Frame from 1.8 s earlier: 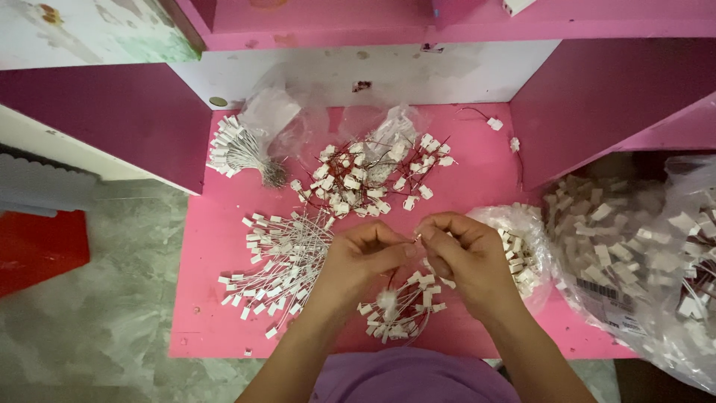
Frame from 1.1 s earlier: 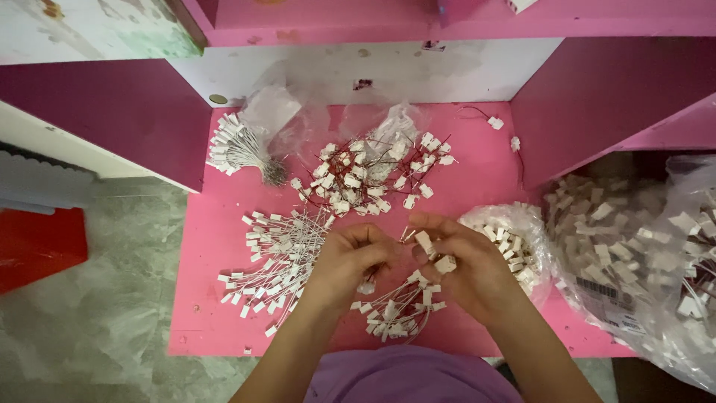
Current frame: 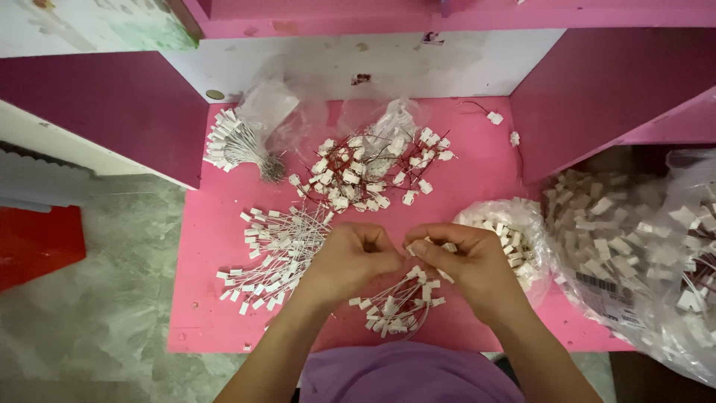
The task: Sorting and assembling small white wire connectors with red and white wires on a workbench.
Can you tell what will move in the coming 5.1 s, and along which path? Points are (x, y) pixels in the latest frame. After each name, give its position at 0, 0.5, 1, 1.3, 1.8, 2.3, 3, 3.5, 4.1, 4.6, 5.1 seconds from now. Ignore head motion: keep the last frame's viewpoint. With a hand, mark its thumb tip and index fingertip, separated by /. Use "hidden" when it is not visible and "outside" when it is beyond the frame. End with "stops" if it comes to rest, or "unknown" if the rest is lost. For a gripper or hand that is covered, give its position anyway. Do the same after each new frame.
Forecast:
white connector with red wires: (394, 257) (382, 259) (370, 261) (382, 287) (390, 304) (387, 294) hidden hidden hidden (319, 309) (325, 317)
small white connector housing: (412, 249) (408, 245) (416, 252) (417, 270) (401, 262) (389, 249) (379, 247) (346, 255) (338, 267) (354, 281) (360, 282)
left hand: (396, 263)/(389, 267) (396, 256)/(398, 257) (350, 227)/(353, 225) (364, 235)/(358, 237) (366, 240)/(358, 235) (375, 249)/(371, 238) (374, 259)/(372, 244) (337, 267)/(334, 250) (327, 277)/(325, 263) (266, 225)/(271, 223) (248, 232)/(250, 223)
right hand: (419, 246)/(410, 238) (424, 243)/(413, 234) (424, 243)/(415, 244) (421, 263)/(418, 268) (399, 248)/(396, 261) (385, 235)/(377, 238) (384, 233)/(386, 240) (359, 239)/(360, 246) (350, 253)/(351, 261) (356, 269)/(352, 273) (363, 267)/(357, 272)

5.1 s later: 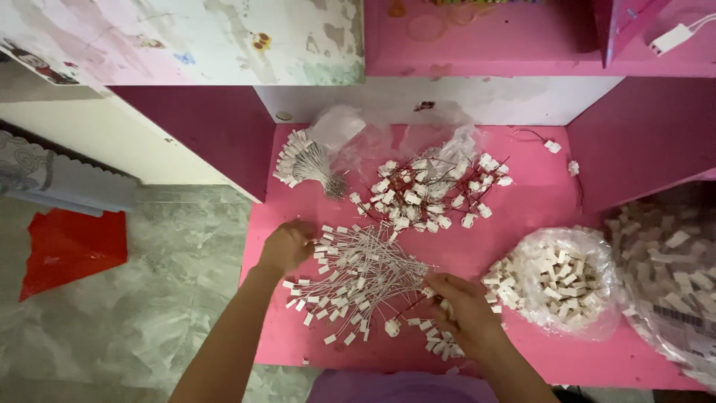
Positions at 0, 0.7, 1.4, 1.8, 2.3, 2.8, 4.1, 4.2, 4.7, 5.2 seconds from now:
white connector with red wires: (395, 325) (360, 346) (406, 376) (428, 334) (418, 341) (407, 332) hidden hidden hidden hidden
small white connector housing: (428, 292) (365, 297) (398, 335) (447, 284) (443, 292) (435, 285) (422, 294) (422, 292) (424, 292) hidden
white connector with white wires: hidden (302, 274) (369, 284) (402, 319) (389, 322) (410, 271) (359, 351) (360, 350) (364, 344) hidden
left hand: (309, 242)/(310, 234) (339, 277)/(343, 289) (359, 254)/(373, 252) (418, 283)/(429, 289) (411, 289)/(425, 301) (408, 285)/(421, 299) (412, 287)/(416, 308) (411, 297)/(413, 317) (413, 291)/(420, 310) (425, 295)/(424, 306)
right hand: (433, 278)/(424, 283) (356, 279)/(348, 286) (376, 314)/(381, 328) (440, 255)/(428, 263) (432, 262)/(416, 270) (435, 260)/(421, 262) (420, 272)/(412, 276) (424, 272)/(416, 286) (427, 273)/(420, 285) (431, 268)/(425, 277)

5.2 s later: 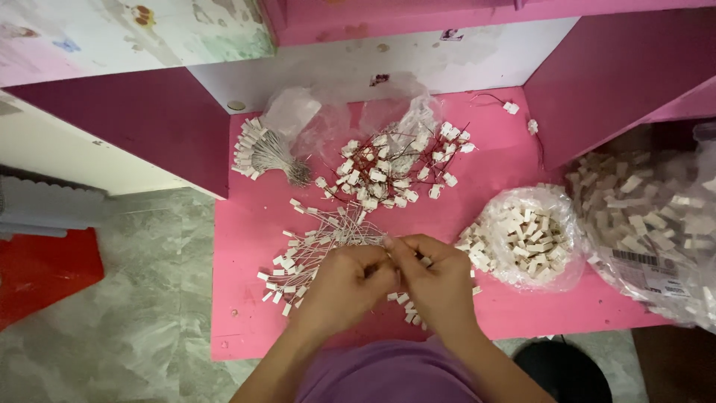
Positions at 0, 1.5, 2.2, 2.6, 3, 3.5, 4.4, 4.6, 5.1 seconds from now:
small white connector housing: hidden (447, 292) (444, 274) (446, 261) (441, 268) hidden hidden hidden hidden
white connector with red wires: hidden hidden hidden hidden hidden (367, 209) (403, 211) (416, 234) (410, 246)
small white connector housing: hidden hidden hidden hidden hidden hidden (429, 248) (443, 243) (433, 276)
left hand: (387, 269)/(389, 280) (420, 256)/(424, 249) (432, 261)/(436, 253) (443, 271)/(441, 252) (435, 274)/(443, 257) (349, 211)/(351, 206) (386, 223)/(390, 211) (395, 242)/(399, 232) (401, 225)/(408, 220)
right hand: (392, 242)/(388, 251) (452, 277)/(439, 290) (448, 260)/(437, 262) (458, 247)/(450, 255) (448, 253)/(446, 266) (466, 271)/(464, 282) (411, 225)/(401, 224) (412, 243)/(407, 229) (425, 237)/(407, 247)

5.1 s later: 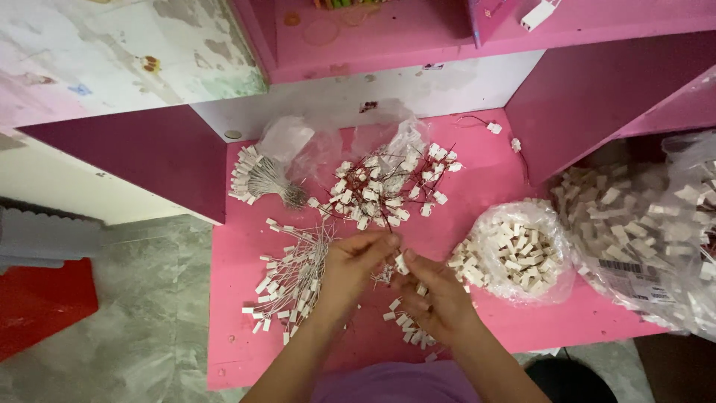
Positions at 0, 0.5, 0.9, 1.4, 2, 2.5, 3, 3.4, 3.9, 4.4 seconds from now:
white connector with red wires: (399, 261) (390, 310) (374, 313) (364, 319) (361, 322) (375, 323) (372, 325) (410, 270) (375, 329) (375, 324)
small white connector housing: (422, 290) (420, 281) (418, 274) (416, 266) (417, 266) (423, 257) (420, 256) (419, 254) (416, 260) (415, 260)
left hand: (389, 240)/(396, 236) (410, 269)/(412, 269) (411, 273)/(412, 275) (395, 281)/(395, 290) (393, 286)/(392, 294) (403, 281)/(401, 289) (402, 281)/(398, 290) (405, 283)/(403, 289) (400, 279)/(400, 290) (406, 275)/(412, 279)
right hand: (413, 252)/(396, 262) (425, 249)/(414, 252) (421, 252)/(410, 256) (431, 261)/(411, 249) (427, 272)/(410, 255) (437, 254)/(424, 246) (432, 255)/(415, 242) (431, 255)/(418, 245) (426, 260)/(411, 251) (427, 261)/(410, 251)

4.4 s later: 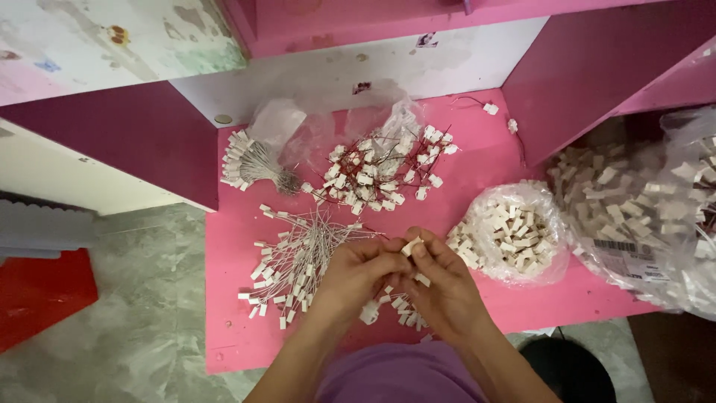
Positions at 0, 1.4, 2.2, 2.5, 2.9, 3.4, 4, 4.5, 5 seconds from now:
white connector with red wires: (370, 311) (392, 279) (376, 286) (370, 290) hidden hidden hidden hidden (372, 293)
small white connector housing: (411, 246) (434, 258) (429, 269) (403, 260) (410, 248) (414, 243) (406, 258) (397, 256) (407, 267)
left hand: (402, 262)/(408, 265) (386, 241)/(387, 245) (391, 247)/(391, 243) (395, 243)/(398, 236) (399, 244)/(401, 233) (406, 256)/(404, 239) (395, 265)/(400, 250) (392, 264)/(391, 247) (285, 213)/(285, 208)
right hand: (423, 246)/(406, 236) (437, 253)/(435, 261) (430, 258)/(425, 264) (404, 252)/(395, 254) (418, 238)/(410, 238) (423, 233)/(427, 242) (413, 249)/(415, 258) (409, 248)/(408, 250) (415, 259)/(408, 256)

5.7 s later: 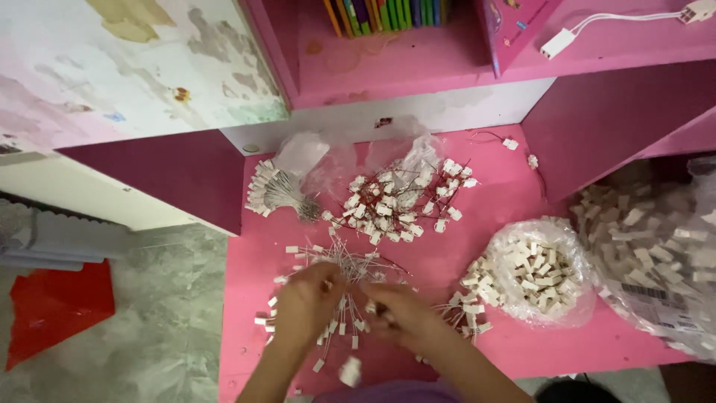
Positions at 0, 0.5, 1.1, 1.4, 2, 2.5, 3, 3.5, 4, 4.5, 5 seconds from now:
white connector with red wires: (351, 368) (377, 364) (388, 347) (402, 388) (427, 370) (425, 342) hidden hidden hidden hidden hidden
small white connector housing: (371, 307) (372, 315) (386, 317) (406, 316) (434, 316) (440, 294) (431, 284) (431, 285) (426, 286) hidden hidden
white connector with white wires: hidden (342, 270) (345, 249) (350, 254) (376, 298) (358, 357) (362, 363) (365, 351) (368, 369) (368, 368) hidden
left hand: (339, 279)/(337, 274) (336, 277)/(341, 262) (362, 275)/(370, 274) (364, 285)/(375, 281) (380, 255)/(387, 255) (410, 287)/(418, 290) (409, 303)/(408, 311) (402, 294)/(406, 305) (415, 301)/(411, 312) (415, 297)/(413, 306) (422, 297)/(416, 301)
right hand: (366, 285)/(368, 300) (355, 299)/(346, 306) (374, 299)/(372, 298) (387, 296)/(377, 304) (416, 288)/(401, 291) (427, 265)/(421, 274) (436, 258)/(423, 272) (435, 261)/(423, 274) (425, 268)/(422, 261) (417, 273)/(409, 268) (425, 269)/(417, 276)

